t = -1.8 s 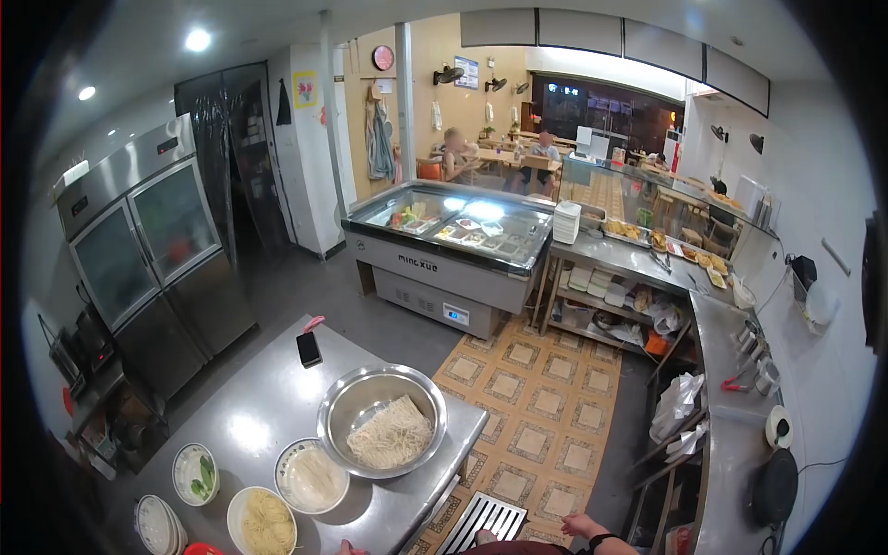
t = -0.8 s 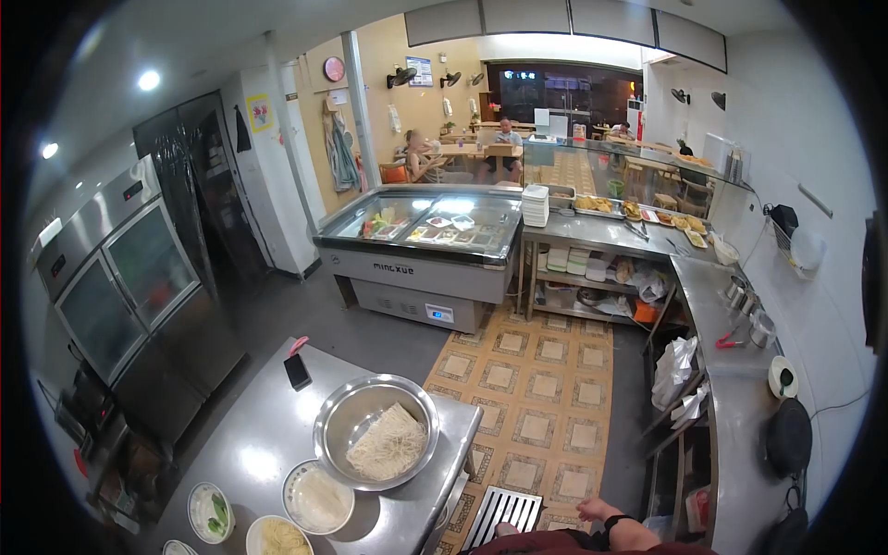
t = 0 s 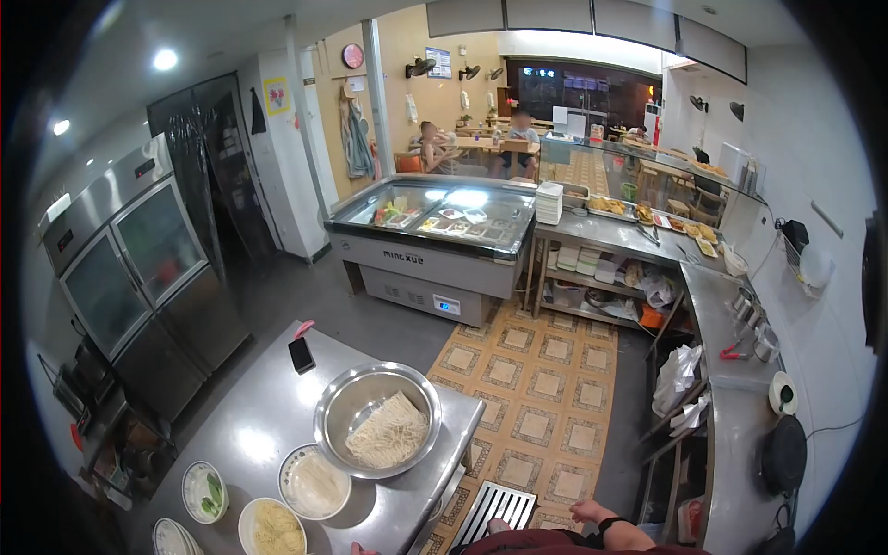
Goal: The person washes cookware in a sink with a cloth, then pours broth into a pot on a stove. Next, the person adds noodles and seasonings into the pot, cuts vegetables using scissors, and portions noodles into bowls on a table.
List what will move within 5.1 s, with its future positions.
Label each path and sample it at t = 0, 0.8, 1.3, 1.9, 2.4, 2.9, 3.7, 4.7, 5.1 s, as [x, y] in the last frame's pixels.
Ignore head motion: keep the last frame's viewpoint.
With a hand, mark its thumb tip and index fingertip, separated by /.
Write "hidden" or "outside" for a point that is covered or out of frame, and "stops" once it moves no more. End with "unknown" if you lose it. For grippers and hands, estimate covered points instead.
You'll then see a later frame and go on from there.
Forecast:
large white bowl with patterned rim: [315, 483] [315, 483] [315, 483] [291, 480] [349, 413] [318, 407] [340, 409] [336, 393] [333, 390]
bunch of thin white noodles: [316, 484] [316, 484] [317, 481] [292, 480] [378, 420] [372, 409] hidden hidden [387, 421]
left hand: [354, 542]/[368, 553] [350, 542]/[372, 551] [318, 504]/[322, 507] [301, 509]/[296, 500] [359, 432]/[320, 421] [293, 416]/[282, 415] [297, 417]/[310, 412] [313, 399]/[298, 395] [328, 400]/[302, 388]
right hand: [570, 508]/[571, 511] [559, 497]/[563, 503] [540, 472]/[539, 475] [498, 421]/[497, 421] [345, 444]/[335, 422] [348, 430]/[338, 417] [330, 427]/[321, 411] [341, 416]/[333, 412] [356, 420]/[347, 417]

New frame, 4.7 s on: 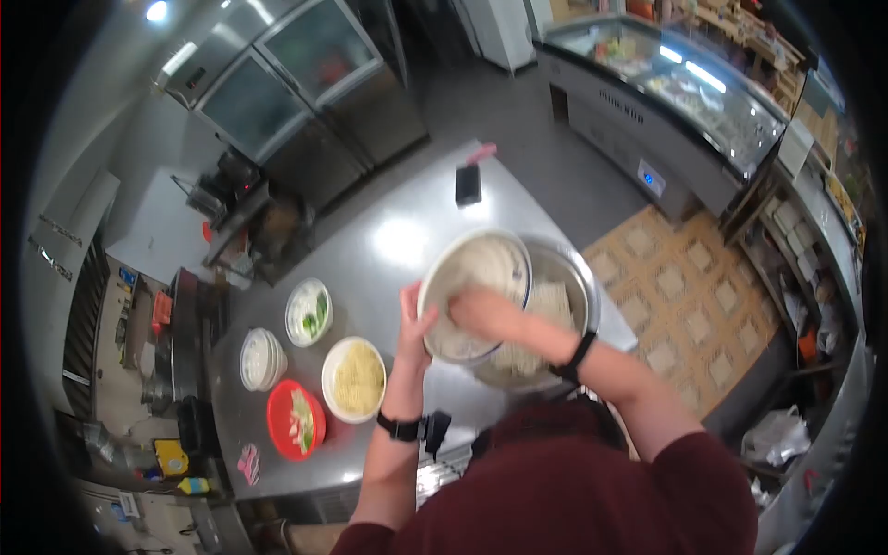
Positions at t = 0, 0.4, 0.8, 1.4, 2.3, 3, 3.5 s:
large white bowl with patterned rim: [475, 296] [472, 293] [461, 290] [415, 317] [439, 324] [434, 418] [453, 388]
left hand: [435, 308]/[423, 283] [455, 315]/[430, 276] [455, 318]/[423, 277] [395, 341]/[371, 323] [422, 361]/[392, 341] [410, 447]/[416, 427] [422, 410]/[430, 400]
right hand: [471, 315]/[464, 307] [489, 323]/[480, 313] [504, 339]/[498, 327] [539, 338]/[531, 335] [470, 366]/[440, 352] [546, 352]/[540, 340] [543, 344]/[537, 338]

